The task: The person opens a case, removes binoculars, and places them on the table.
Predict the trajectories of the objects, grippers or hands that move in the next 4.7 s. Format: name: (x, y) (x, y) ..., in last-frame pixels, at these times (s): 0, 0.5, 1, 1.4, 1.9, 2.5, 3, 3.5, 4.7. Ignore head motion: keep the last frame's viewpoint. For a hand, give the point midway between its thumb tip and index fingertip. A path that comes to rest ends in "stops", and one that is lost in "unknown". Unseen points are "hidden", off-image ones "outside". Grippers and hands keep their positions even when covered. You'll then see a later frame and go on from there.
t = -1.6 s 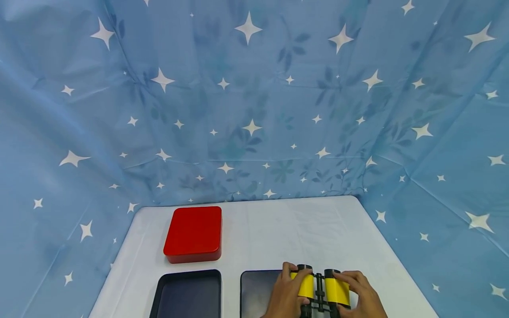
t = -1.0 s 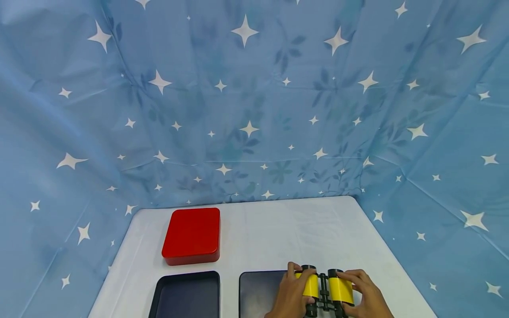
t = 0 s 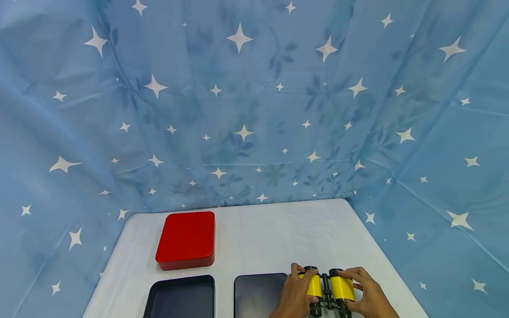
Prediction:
left hand: (324, 286) (327, 287) (327, 288) (328, 288) (329, 288) (325, 282) (317, 275) (302, 271) (263, 260)
right hand: (343, 290) (346, 290) (346, 291) (347, 291) (347, 292) (342, 284) (330, 271) (314, 265) (270, 258)

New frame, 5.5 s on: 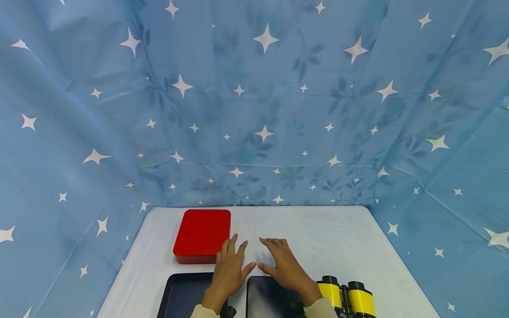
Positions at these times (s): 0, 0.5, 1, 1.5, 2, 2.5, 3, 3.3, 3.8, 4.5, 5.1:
red square lid: (203, 232) (203, 232) (203, 232) (203, 232) (203, 232) (205, 232) (204, 232) (204, 232) (204, 232) (207, 229) (221, 227)
left hand: (255, 255) (240, 251) (226, 247) (209, 241) (199, 238) (193, 235) (192, 234) (193, 233) (192, 234) (194, 232) (209, 227)
right hand: (262, 253) (251, 247) (240, 245) (232, 239) (226, 236) (223, 232) (224, 230) (223, 231) (224, 231) (227, 229) (241, 227)

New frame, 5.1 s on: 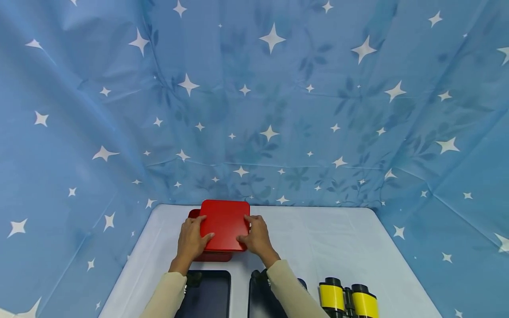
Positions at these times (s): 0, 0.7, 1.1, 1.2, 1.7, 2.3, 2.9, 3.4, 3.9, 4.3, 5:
red square lid: (224, 225) (241, 226) (250, 227) (252, 226) (262, 230) (269, 234) (270, 239) (269, 242) stops
left hand: (212, 226) (230, 225) (240, 225) (242, 226) (251, 229) (259, 235) (261, 242) (260, 245) (260, 248) stops
right hand: (244, 226) (261, 227) (270, 228) (272, 228) (282, 232) (290, 236) (291, 240) (290, 244) stops

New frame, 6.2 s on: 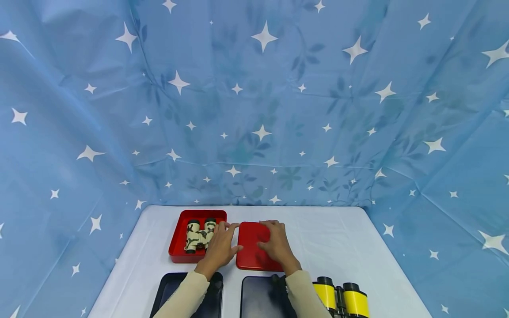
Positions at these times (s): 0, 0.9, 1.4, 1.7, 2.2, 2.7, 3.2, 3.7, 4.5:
left hand: (245, 237) (225, 233) (216, 233) (211, 233) (206, 234) (203, 238) stops
right hand: (262, 234) (240, 227) (227, 228) (221, 228) (214, 231) (210, 235) (208, 238) stops

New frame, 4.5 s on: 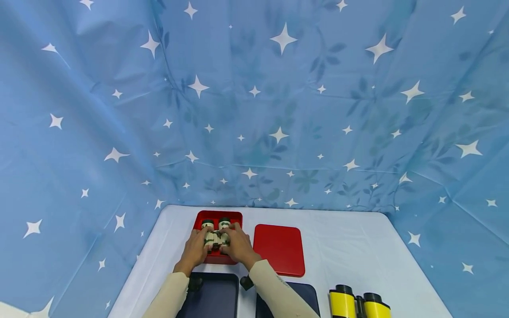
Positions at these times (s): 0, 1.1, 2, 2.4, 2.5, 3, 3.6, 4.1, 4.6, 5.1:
camouflage binoculars: (216, 237) (222, 231) (243, 232) (255, 233) (257, 233) (267, 234) (276, 236) (285, 238) (294, 240) (299, 240)
left hand: (215, 239) (222, 232) (243, 234) (254, 235) (257, 235) (266, 236) (276, 238) (285, 239) (294, 241) (299, 242)
right hand: (222, 241) (229, 232) (250, 234) (261, 235) (264, 236) (273, 237) (283, 239) (293, 241) (302, 244) (307, 245)

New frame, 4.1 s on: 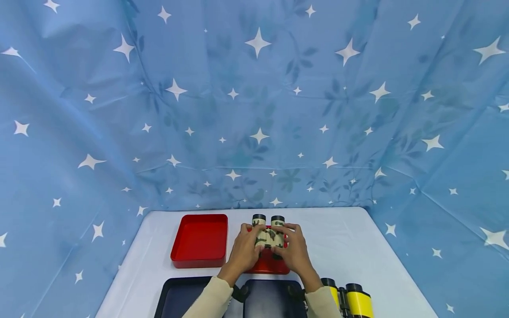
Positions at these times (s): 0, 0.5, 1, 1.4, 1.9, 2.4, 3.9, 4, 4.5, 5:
camouflage binoculars: (268, 236) (277, 237) (282, 238) (287, 238) (292, 238) (298, 239) (311, 242) (312, 243) (315, 245) (319, 247)
left hand: (268, 237) (277, 239) (282, 239) (288, 239) (294, 240) (299, 239) (313, 242) (313, 242) (317, 245) (321, 247)
right hand: (276, 239) (285, 241) (290, 242) (296, 241) (302, 242) (308, 242) (323, 245) (324, 246) (327, 249) (331, 251)

